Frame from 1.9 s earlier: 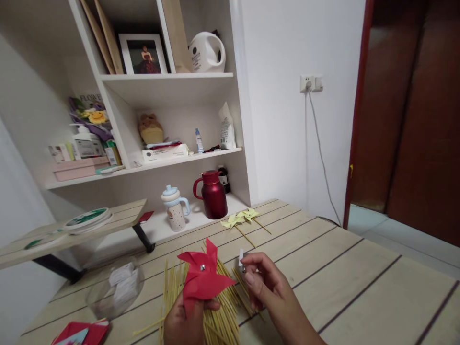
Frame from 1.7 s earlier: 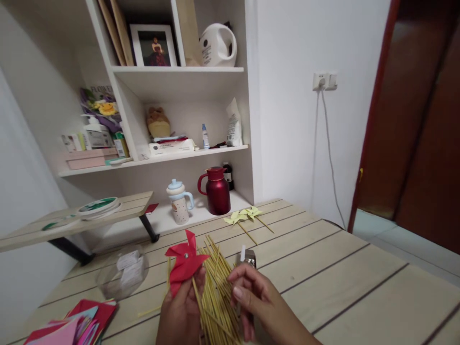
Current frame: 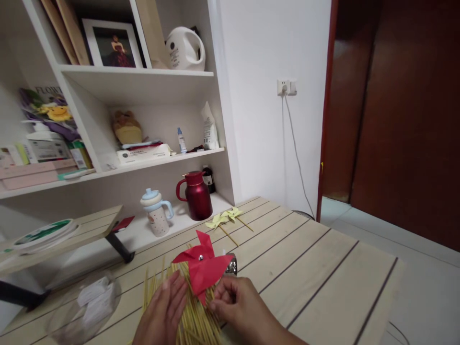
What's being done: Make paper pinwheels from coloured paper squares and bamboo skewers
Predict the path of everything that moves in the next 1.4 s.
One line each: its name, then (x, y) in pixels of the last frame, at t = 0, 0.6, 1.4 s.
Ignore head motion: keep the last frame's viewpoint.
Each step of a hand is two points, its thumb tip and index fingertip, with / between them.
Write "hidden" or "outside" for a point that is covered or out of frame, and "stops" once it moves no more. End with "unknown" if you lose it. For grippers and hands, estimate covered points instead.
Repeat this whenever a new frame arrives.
red paper pinwheel on a bamboo skewer: (202, 263) (215, 252) (209, 255)
left hand: (175, 286)/(176, 273) (179, 294)/(186, 280) (181, 316)/(176, 296)
right hand: (214, 308)/(217, 309) (211, 293)/(221, 296) (208, 303)/(219, 305)

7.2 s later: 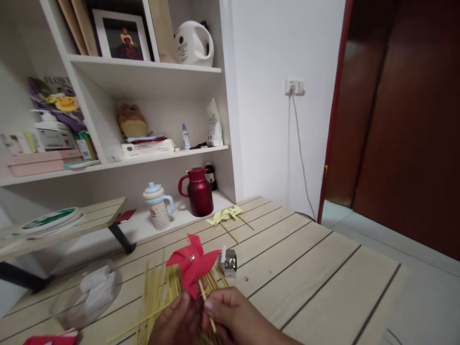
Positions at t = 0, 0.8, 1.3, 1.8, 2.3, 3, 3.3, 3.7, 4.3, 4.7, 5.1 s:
red paper pinwheel on a bamboo skewer: (193, 263) (209, 244) (206, 246) (206, 246) (201, 251) (200, 251) (201, 253) (199, 256) (219, 239) (187, 242) (183, 242)
left hand: (194, 298)/(194, 291) (191, 294)/(190, 297) (176, 290)/(181, 284) (183, 296)/(176, 286) (189, 295)/(182, 291) (182, 288)/(173, 300) unknown
right hand: (204, 299)/(208, 328) (214, 277)/(213, 303) (211, 280)/(213, 307) (212, 280)/(214, 309) (211, 287)/(212, 316) (209, 287)/(210, 316) (207, 300)/(206, 323) (206, 302)/(212, 325) (215, 276)/(215, 295) (190, 279)/(192, 293) (189, 280)/(191, 292)

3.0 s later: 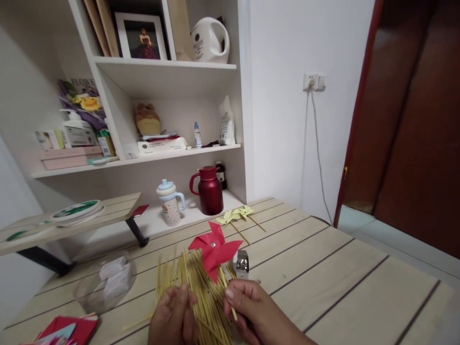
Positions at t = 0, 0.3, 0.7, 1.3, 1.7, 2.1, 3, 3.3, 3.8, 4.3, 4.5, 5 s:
red paper pinwheel on a bamboo skewer: (214, 249) (215, 251) (213, 253) (233, 238) (200, 239) (197, 238) (214, 242) (207, 241) (218, 222) (256, 218) (265, 231) (278, 237)
right hand: (224, 286)/(225, 315) (222, 298)/(220, 321) (221, 300)/(226, 324) (230, 275)/(229, 295) (203, 276)/(205, 290) (202, 277)/(204, 289) (210, 270)/(213, 286) (214, 273)/(222, 282) (228, 256)/(231, 271) (260, 246)/(265, 261) (274, 263)/(280, 283) (296, 278)/(303, 300)

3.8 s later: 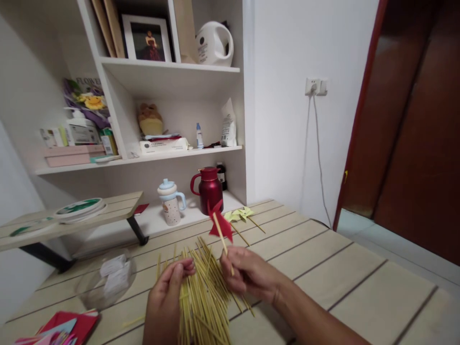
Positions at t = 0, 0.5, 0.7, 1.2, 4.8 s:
red paper pinwheel on a bamboo skewer: (219, 224) (257, 221) (266, 233) (279, 240) (246, 279)
left hand: (185, 265)/(189, 264) outside outside (244, 307)/(257, 299) (192, 281)/(204, 297)
right hand: (229, 257)/(231, 273) (261, 248)/(265, 264) (275, 266)/(280, 286) (296, 282)/(303, 304) (254, 336)/outside

